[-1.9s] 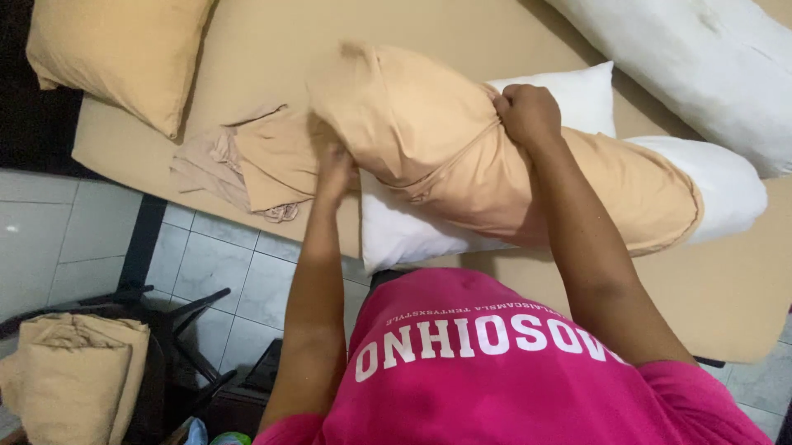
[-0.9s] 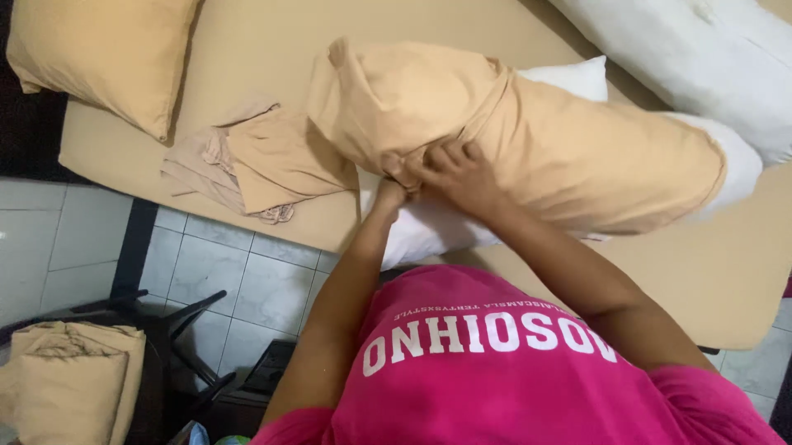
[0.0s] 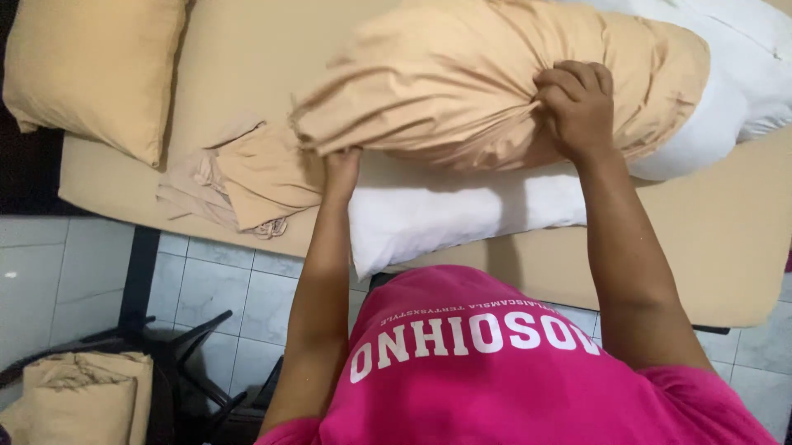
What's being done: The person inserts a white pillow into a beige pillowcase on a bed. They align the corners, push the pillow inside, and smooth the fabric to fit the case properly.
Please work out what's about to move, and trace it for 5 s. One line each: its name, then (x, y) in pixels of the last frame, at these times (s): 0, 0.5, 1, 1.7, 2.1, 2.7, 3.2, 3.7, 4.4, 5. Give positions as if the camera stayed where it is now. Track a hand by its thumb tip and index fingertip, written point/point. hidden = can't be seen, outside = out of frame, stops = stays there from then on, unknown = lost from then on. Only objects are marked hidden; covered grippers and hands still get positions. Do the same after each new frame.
beige drawstring bolster pillowcase: (507, 84) (511, 73) (514, 66) (600, 21) (630, 15) (635, 43) (634, 48) (627, 104) (740, 86) (762, 76)
white bolster pillow: (705, 133) (698, 117) (700, 121) (734, 113) (752, 98) (719, 133) (720, 130) (766, 103) hidden hidden
left hand: (395, 165)/(390, 148) (424, 87)/(434, 62) (376, 91)/(388, 94) outside outside/(540, 21) (560, 72)/(544, 88) (543, 92)/(541, 85) (557, 77)/(541, 92) (681, 42)/(660, 59) (705, 84)/(697, 94)
right hand: (531, 96)/(537, 98) (522, 112)/(522, 103) (551, 76)/(553, 78) (603, 32)/(602, 42) (654, 73)/(650, 81) (571, 129)/(561, 140) (591, 121)/(577, 142) (629, 156)/(624, 160) (712, 180)/(713, 171) (747, 99)/outside

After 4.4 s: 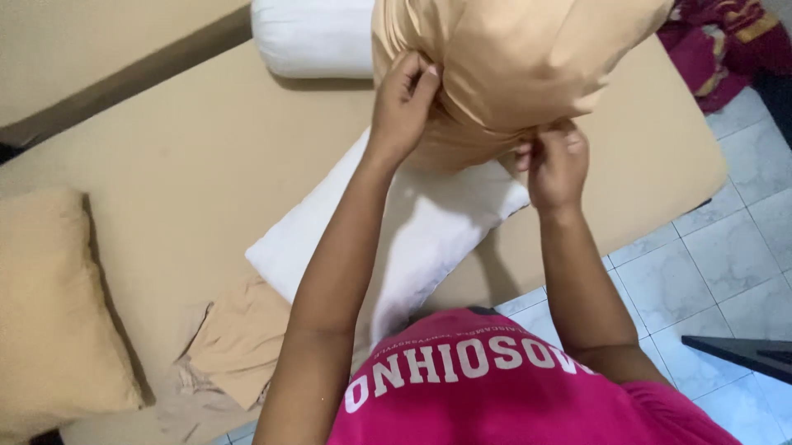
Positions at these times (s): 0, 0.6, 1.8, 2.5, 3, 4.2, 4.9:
beige drawstring bolster pillowcase: (501, 68) (507, 55) (506, 55) (444, 66) (446, 54) (456, 122) (445, 142)
white bolster pillow: hidden hidden hidden (554, 80) (588, 56) hidden (556, 65)
left hand: (434, 69)/(431, 86) (481, 78)/(486, 84) (433, 91)/(430, 56) (421, 129)/(360, 51) (427, 87)/(381, 35) (409, 130)/(386, 111) (394, 146)/(382, 135)
right hand: (546, 131)/(540, 126) (509, 75)/(532, 34) (441, 105)/(445, 119) (584, 81)/(551, 92) (483, 64)/(487, 64) (524, 31)/(520, 9) (475, 114)/(495, 111)

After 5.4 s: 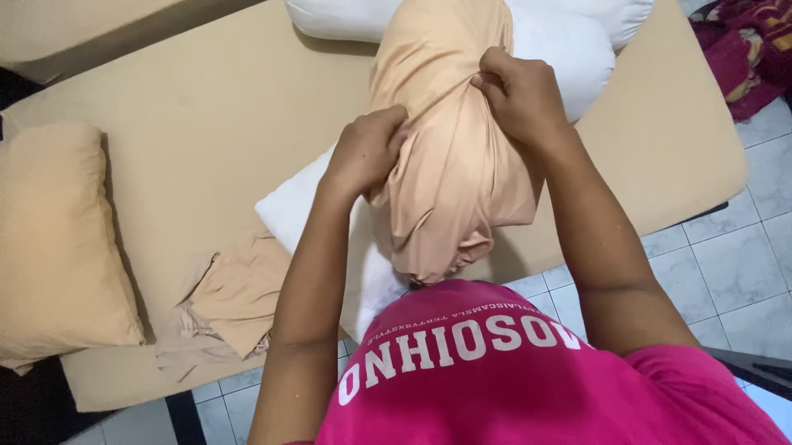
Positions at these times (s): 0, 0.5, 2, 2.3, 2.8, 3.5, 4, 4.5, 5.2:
beige drawstring bolster pillowcase: (448, 136) (429, 133) (455, 92) (450, 80) (428, 29) (413, 50) (412, 70) (434, 87) (429, 117)
white bolster pillow: (572, 64) (551, 69) (595, 71) (600, 69) (560, 66) (565, 75) (564, 79) (564, 78) (558, 58)
left hand: (403, 132)/(396, 137) (370, 81)/(364, 94) (398, 88)/(395, 65) (425, 181)/(404, 189) (416, 64)/(411, 91) (400, 110)/(400, 115) (352, 118)/(339, 108) (357, 104)/(347, 107) (372, 115)/(359, 130)
right hand: (477, 80)/(488, 80) (496, 144)/(489, 149) (492, 100)/(479, 114) (482, 103)/(464, 121) (503, 77)/(478, 97) (445, 103)/(446, 106) (447, 117)/(447, 118) (495, 138)/(495, 135) (496, 91)/(504, 94)

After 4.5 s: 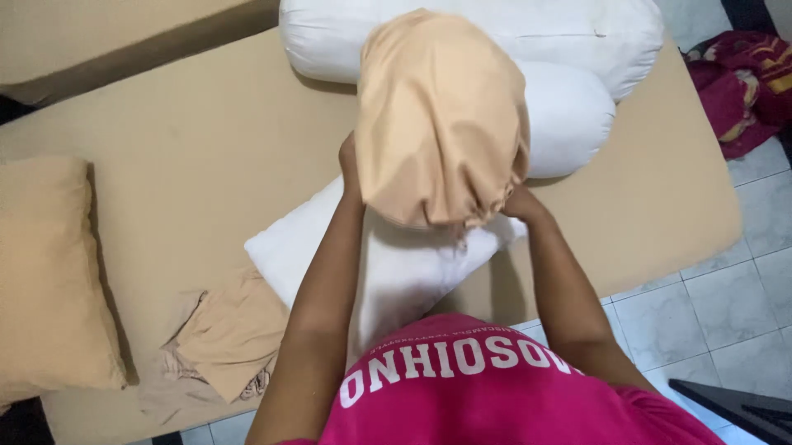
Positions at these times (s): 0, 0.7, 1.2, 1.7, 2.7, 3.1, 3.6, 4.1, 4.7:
beige drawstring bolster pillowcase: (443, 117) (440, 149) (447, 155) (445, 174) (450, 166) (452, 156) (442, 140) (444, 131) (410, 131)
left hand: (369, 130)/(360, 133) (387, 145)/(373, 158) (393, 149)/(387, 148) (384, 162)/(381, 160) (399, 181)/(394, 183) (395, 149)/(393, 148) (381, 177)/(384, 185) (372, 156)/(388, 166) (369, 184)/(377, 186)
right hand: (499, 168)/(499, 164) (504, 128)/(512, 131) (502, 133)/(508, 143) (443, 150)/(449, 153) (447, 114)/(455, 117) (455, 116)/(459, 120) (450, 74)/(459, 81) (521, 117)/(507, 114) (453, 69)/(450, 72)

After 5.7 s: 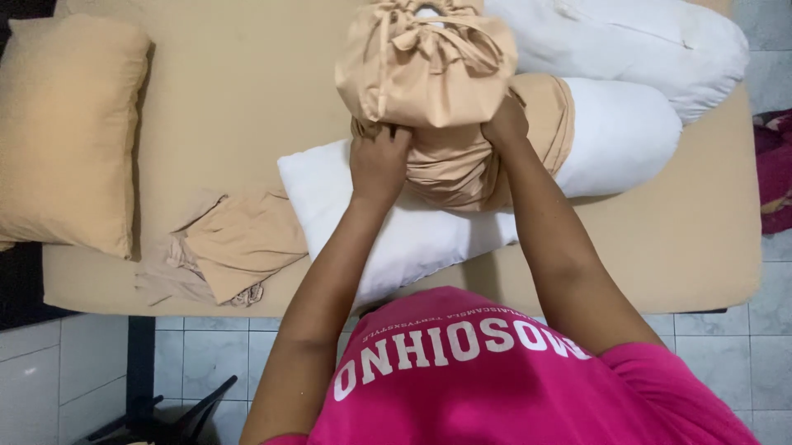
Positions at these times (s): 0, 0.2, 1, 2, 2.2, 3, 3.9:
beige drawstring bolster pillowcase: (445, 109) (438, 103) (441, 111) (498, 191) (497, 192) (467, 143) (448, 126)
white bolster pillow: (621, 136) (624, 136) (623, 141) (655, 136) (645, 137) (621, 138) (622, 130)
left hand: (412, 134)/(403, 134) (391, 138)/(388, 133) (346, 170)/(357, 168) (402, 127)/(433, 143) (442, 154)/(433, 145) (450, 221)/(461, 148) (415, 140)/(387, 67)
right hand: (480, 94)/(483, 101) (485, 72)/(489, 76) (469, 167)/(478, 170) (556, 150)/(559, 152) (553, 137)/(556, 150) (485, 91)/(491, 109) (452, 171)/(462, 178)

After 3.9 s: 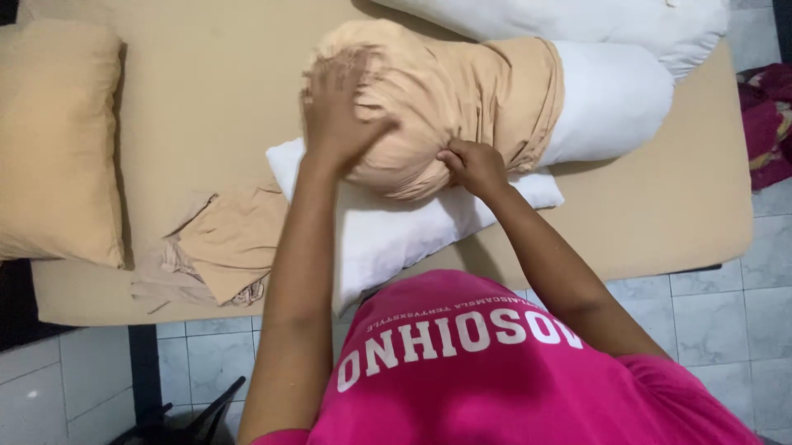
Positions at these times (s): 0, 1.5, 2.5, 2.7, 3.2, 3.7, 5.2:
beige drawstring bolster pillowcase: (433, 109) (422, 143) (416, 143) (419, 143) (418, 137) (410, 126) (428, 145)
white bolster pillow: (609, 101) (632, 92) (618, 96) (620, 98) (615, 96) (609, 90) (625, 123)
left hand: (399, 125)/(365, 51) (324, 174)/(306, 147) (339, 176)/(304, 154) (342, 174)/(306, 152) (330, 199)/(323, 179) (336, 198)/(315, 171) (344, 162)/(329, 133)
right hand: (440, 155)/(451, 162) (574, 100)/(581, 85) (440, 154)/(449, 160) (455, 148)/(465, 152) (486, 129)/(491, 138) (452, 159)/(462, 173) (466, 177)/(485, 181)

